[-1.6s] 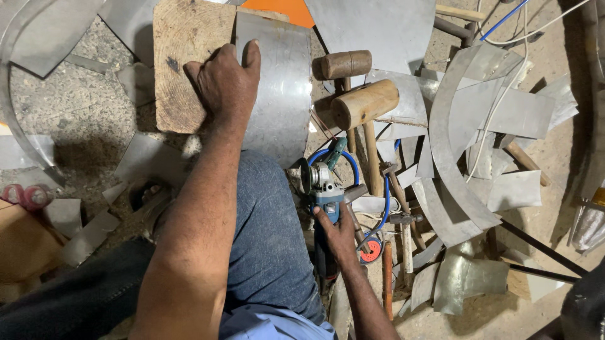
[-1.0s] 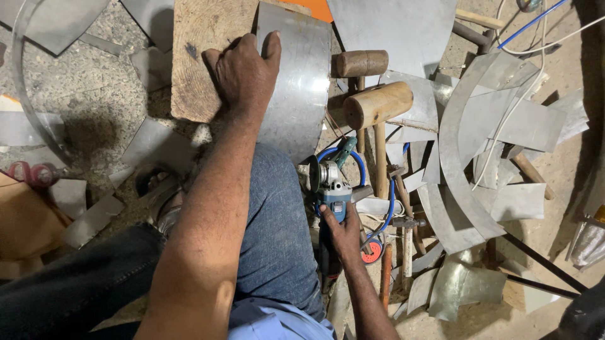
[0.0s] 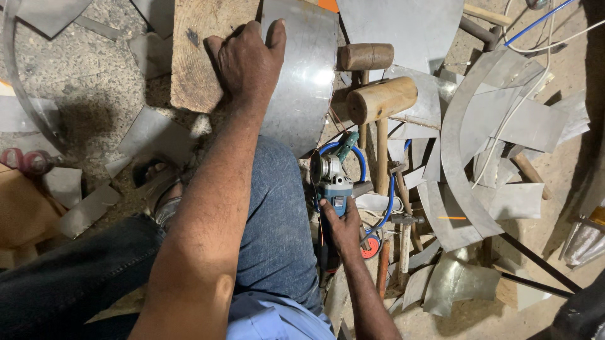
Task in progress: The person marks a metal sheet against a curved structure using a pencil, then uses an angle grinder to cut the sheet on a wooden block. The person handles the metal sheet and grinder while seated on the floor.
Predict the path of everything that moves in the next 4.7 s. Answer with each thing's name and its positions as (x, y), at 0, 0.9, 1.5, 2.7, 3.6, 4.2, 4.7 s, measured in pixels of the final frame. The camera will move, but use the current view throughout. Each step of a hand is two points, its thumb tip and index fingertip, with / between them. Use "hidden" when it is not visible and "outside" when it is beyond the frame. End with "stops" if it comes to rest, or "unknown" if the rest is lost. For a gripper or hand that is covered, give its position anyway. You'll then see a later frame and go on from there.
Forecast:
left hand: (280, 24)/(262, 41) (279, 24)/(261, 41) (277, 23)/(259, 39) (277, 24)/(258, 36) (278, 24)/(258, 28) stops

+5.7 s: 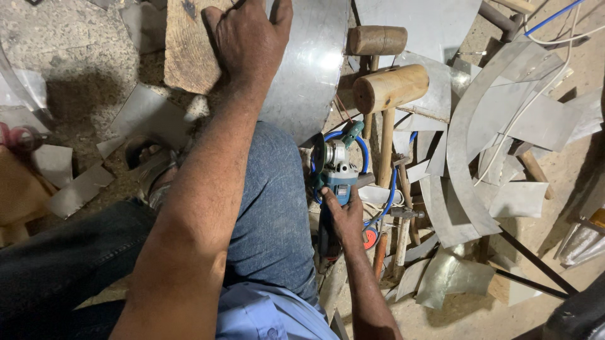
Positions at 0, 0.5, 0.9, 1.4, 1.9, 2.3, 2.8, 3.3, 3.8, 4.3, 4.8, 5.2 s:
left hand: outside outside/(262, 1) outside/(264, 6) outside/(264, 8) outside/(266, 4) outside/(267, 7) outside/(269, 10) outside/(265, 8) outside/(263, 5) outside/(265, 7) outside/(264, 9) outside

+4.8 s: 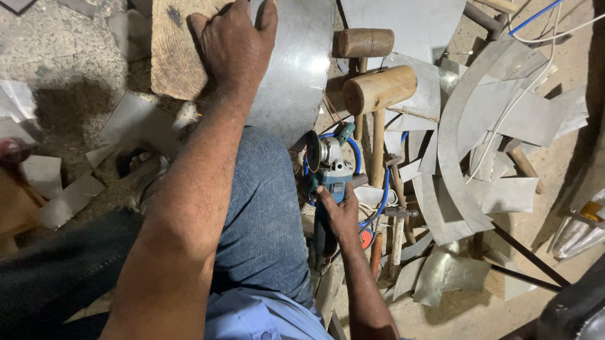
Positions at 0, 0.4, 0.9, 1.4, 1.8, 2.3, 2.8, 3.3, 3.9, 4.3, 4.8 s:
left hand: (270, 5)/(251, 15) (270, 4)/outside (271, 2)/(251, 3) (272, 3)/(252, 5) (273, 0)/(253, 9) (271, 4)/(252, 12) (271, 3)/(253, 21) outside/(254, 24) outside/(252, 23) stops

